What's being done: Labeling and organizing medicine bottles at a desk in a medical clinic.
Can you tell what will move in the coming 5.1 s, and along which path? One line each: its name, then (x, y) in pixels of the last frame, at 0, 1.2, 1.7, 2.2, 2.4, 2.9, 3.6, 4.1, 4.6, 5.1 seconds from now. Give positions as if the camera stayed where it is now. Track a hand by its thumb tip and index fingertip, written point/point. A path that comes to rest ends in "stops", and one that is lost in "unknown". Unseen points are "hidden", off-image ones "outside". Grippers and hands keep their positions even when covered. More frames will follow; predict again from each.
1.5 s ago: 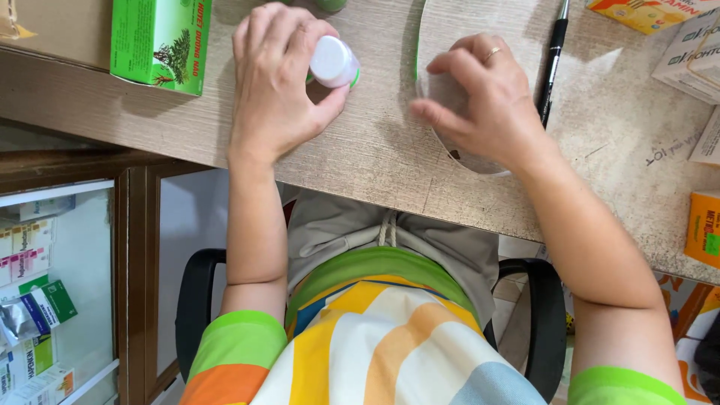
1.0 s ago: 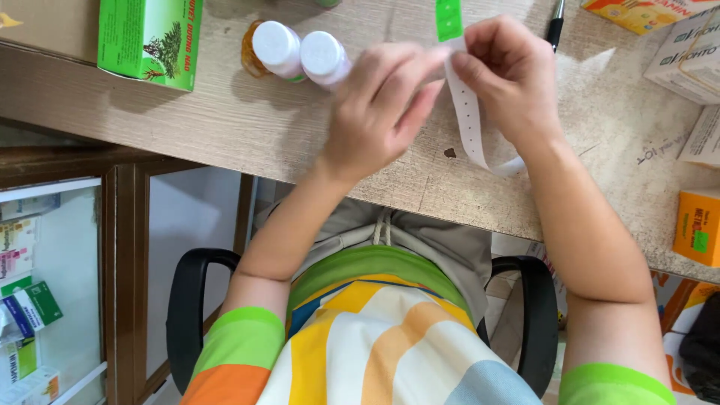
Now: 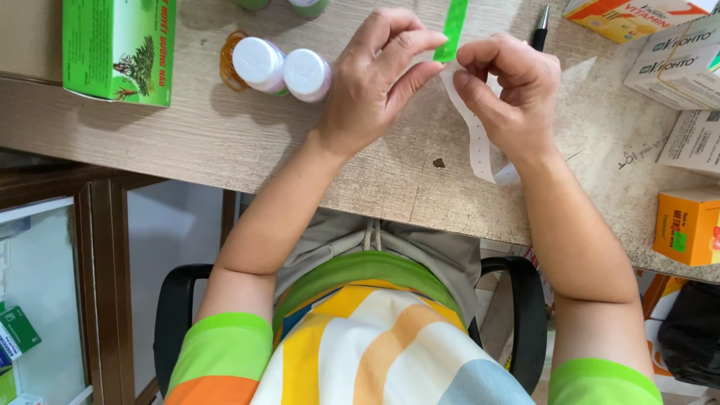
white medicine bottle with pink and green label: (307, 7) hidden (314, 17) (420, 34) (474, 42) (426, 45) (460, 56) (459, 53) (446, 55) (446, 62)
white backing strip with green price stickers: (464, 104) (426, 126) stops
small green price sticker: (446, 52) (464, 48) (458, 46) (495, 56) (497, 50) (520, 27) (505, 35) (511, 35) (501, 38) (507, 39)
left hand: (443, 68)/(439, 41) (402, 55)/(390, 34) (311, 7)/(283, 15) unknown
right hand: (459, 74)/(463, 72) (471, 49)/(467, 53) (462, 61)/(457, 53) (488, 76)/outside (495, 69)/outside (532, 37)/(524, 49) (525, 39)/(512, 54) (536, 38)/(521, 49) (525, 40)/(511, 58) (526, 41)/(510, 56)

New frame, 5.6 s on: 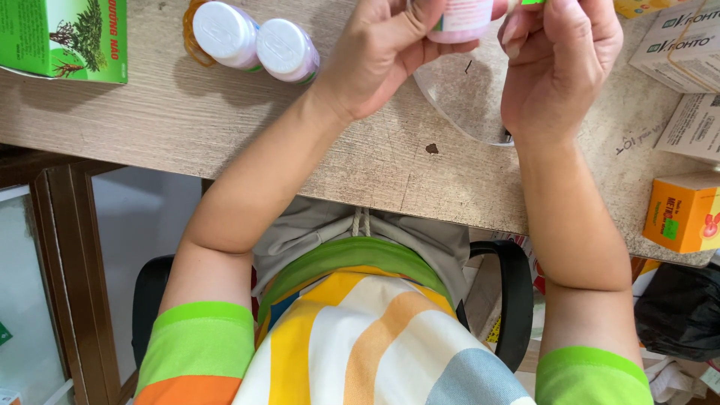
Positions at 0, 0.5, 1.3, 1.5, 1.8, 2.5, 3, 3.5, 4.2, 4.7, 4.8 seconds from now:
white medicine bottle with pink and green label: (460, 19) (460, 19) (455, 17) (451, 13) (452, 15) (451, 8) (446, 2) (478, 10) stops
small green price sticker: (532, 2) (493, 16) (479, 16) (481, 14) (483, 18) (489, 10) (530, 8) (506, 16) (497, 16) (503, 21) (490, 27)
left hand: outside/(458, 1) outside/(450, 8) (462, 31)/(457, 18) (463, 23)/(454, 19) (465, 25)/(460, 9) (460, 25)/(447, 15) (451, 17)/outside (462, 39)/outside (457, 36)/outside (463, 38)/outside (461, 39)/outside
right hand: outside/(542, 18) (517, 12)/(506, 33) (498, 13)/(492, 27) (494, 14)/(486, 31) (495, 13)/(490, 27) (488, 14)/(497, 29) outside/(553, 24) (520, 10)/(533, 17) (547, 4)/outside (537, 8)/outside (518, 11)/outside

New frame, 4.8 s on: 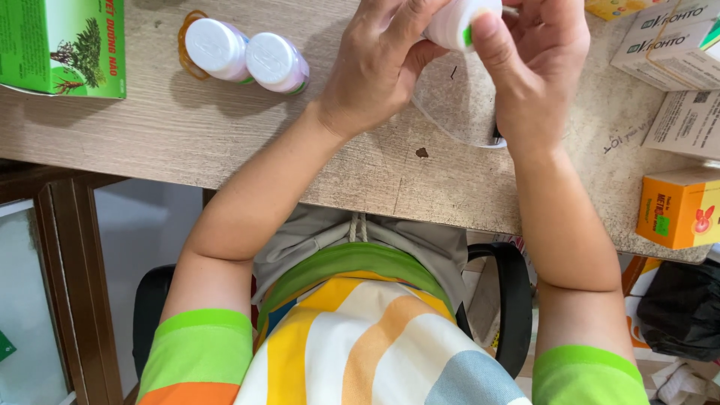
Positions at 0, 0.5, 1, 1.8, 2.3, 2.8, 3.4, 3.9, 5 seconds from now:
white medicine bottle with pink and green label: (458, 21) (448, 21) (447, 19) (441, 19) (439, 17) (409, 14) (437, 20) (440, 22) (446, 32)
small green price sticker: (469, 34) (466, 7) (469, 11) (478, 15) (476, 15) (479, 14) (482, 12) (471, 16) (447, 42)
left hand: (445, 46)/outside (457, 56)/outside (450, 47)/outside (424, 26)/outside (428, 26)/outside (440, 20)/(429, 13) (408, 13)/(412, 26) (419, 26)/(424, 13) (400, 15)/(421, 17)
right hand: (494, 17)/outside (475, 35)/outside (498, 20)/outside (483, 23)/(494, 27) (500, 18)/(502, 19) (536, 0)/(543, 8) (495, 28)/(498, 30) (484, 37)/(491, 32) (491, 41)/(481, 7)

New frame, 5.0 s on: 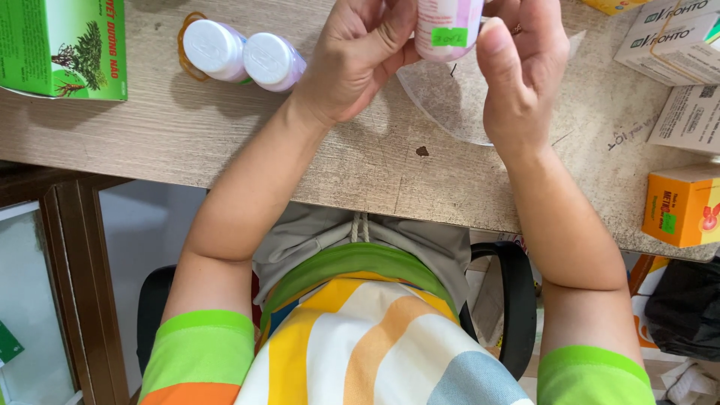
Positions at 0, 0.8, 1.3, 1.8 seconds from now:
white medicine bottle with pink and green label: (448, 27) (443, 24) (434, 18) outside
small green price sticker: (449, 37) (445, 31) (431, 16) hidden
left hand: (400, 9)/(422, 12) (417, 21)/(432, 11) (415, 12)/(427, 18) outside
right hand: (494, 35)/outside (485, 14)/outside outside outside

